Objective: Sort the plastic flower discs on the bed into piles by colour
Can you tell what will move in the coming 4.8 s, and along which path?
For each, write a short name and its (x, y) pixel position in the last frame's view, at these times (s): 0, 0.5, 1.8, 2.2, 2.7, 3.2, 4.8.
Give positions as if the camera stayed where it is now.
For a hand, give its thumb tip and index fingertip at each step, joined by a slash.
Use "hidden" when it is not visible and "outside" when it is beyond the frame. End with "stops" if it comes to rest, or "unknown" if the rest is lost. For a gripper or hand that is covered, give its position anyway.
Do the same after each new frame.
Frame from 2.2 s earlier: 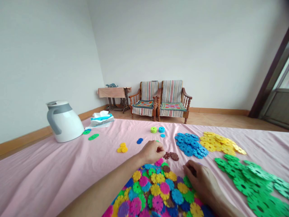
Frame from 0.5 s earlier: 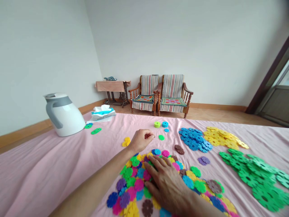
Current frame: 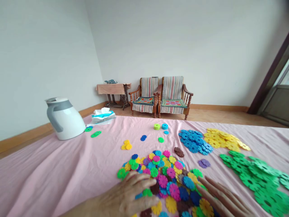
heap of mixed-colour flower discs: (165, 184) (163, 179) (158, 180) (158, 180) (159, 180) (159, 179) (153, 177)
left hand: outside/(162, 199) outside/(171, 186) (168, 156)/(167, 154) (159, 152)/(161, 152) (170, 161)/(172, 157) (163, 146)/(162, 151) outside/(196, 211)

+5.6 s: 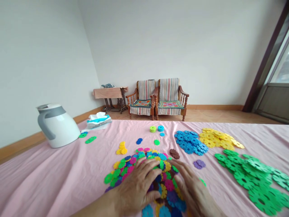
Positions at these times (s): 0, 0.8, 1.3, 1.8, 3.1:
heap of mixed-colour flower discs: (149, 178) (148, 180) (147, 181) (145, 180) (143, 179)
right hand: (176, 178)/(169, 163) (198, 157)/(191, 162) (190, 164)/(186, 170) (176, 211)/(166, 191) (175, 182)/(170, 180)

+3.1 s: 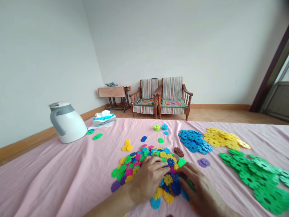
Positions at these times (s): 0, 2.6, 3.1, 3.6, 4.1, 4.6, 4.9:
dark blue flower disc: (171, 162) (171, 162) (171, 162) (170, 160) (161, 153) (145, 131) (147, 132)
left hand: (165, 175)/(174, 171) (145, 136)/(148, 133) (169, 163)/(172, 158) (172, 162)/(177, 162) (162, 153)/(163, 153) (144, 131)/(145, 131) (144, 135)/(146, 135)

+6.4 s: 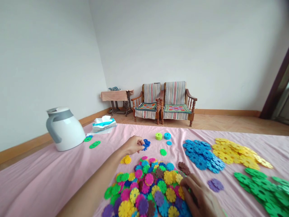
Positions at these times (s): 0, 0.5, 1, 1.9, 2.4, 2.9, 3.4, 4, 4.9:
dark blue flower disc: hidden hidden (160, 170) (147, 142) stops
yellow flower disc: hidden hidden hidden hidden (130, 174) (130, 174) (130, 174) (128, 169) (121, 159)
left hand: (143, 149)/(144, 148) (155, 155)/(156, 154) (160, 179)/(165, 169) (145, 145)/(147, 142) (144, 162)/(146, 161) (142, 165)/(147, 163) (133, 166)/(137, 166) (127, 168)/(129, 167) (140, 162)/(150, 162)

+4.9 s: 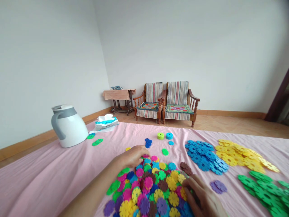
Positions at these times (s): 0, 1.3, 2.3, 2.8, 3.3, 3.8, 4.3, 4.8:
heap of mixed-colour flower discs: (154, 190) (154, 190) (154, 190) (151, 195) (155, 195) (156, 192) (155, 192) (158, 196)
yellow flower disc: hidden (150, 165) (129, 148) stops
left hand: (142, 161)/(152, 161) (149, 167)/(152, 165) (132, 151)/(133, 150) outside/(125, 179) (134, 196)/(146, 174) (151, 162)/(161, 162) (149, 159)/(155, 160) (152, 172)/(160, 175)
right hand: (186, 188)/(184, 191) (186, 189)/(184, 192) (186, 189)/(183, 191) (185, 190)/(183, 192) (185, 190)/(183, 193) (185, 190)/(183, 193) (185, 188)/(183, 191) (181, 187)/(177, 185)

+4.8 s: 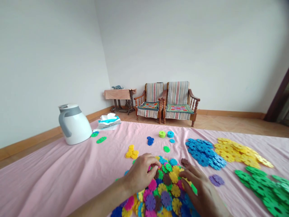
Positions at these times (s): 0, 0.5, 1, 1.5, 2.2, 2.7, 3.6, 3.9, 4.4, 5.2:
heap of mixed-colour flower discs: (160, 188) (156, 183) stops
green flower disc: hidden (168, 167) (169, 152) (165, 149) stops
light blue flower disc: (173, 162) (173, 162) (173, 162) (173, 162) (175, 158) (176, 141) (170, 141) stops
pink flower disc: hidden hidden (166, 168) (166, 168) (166, 168) (166, 168) (166, 168) (166, 168) (168, 170) (185, 145)
left hand: (156, 166)/(163, 169) (139, 158)/(144, 158) (132, 152)/(135, 150) (131, 151)/(135, 151) (132, 152)/(135, 151) (132, 152)/(136, 152) stops
right hand: (182, 179)/(178, 178) (168, 168)/(166, 172) (172, 148)/(171, 152) (174, 159)/(172, 158) (175, 160)/(175, 158) (175, 140)/(176, 138) (177, 142)/(176, 143) (169, 161)/(166, 158) (172, 176)/(170, 176) (185, 144)/(187, 148)

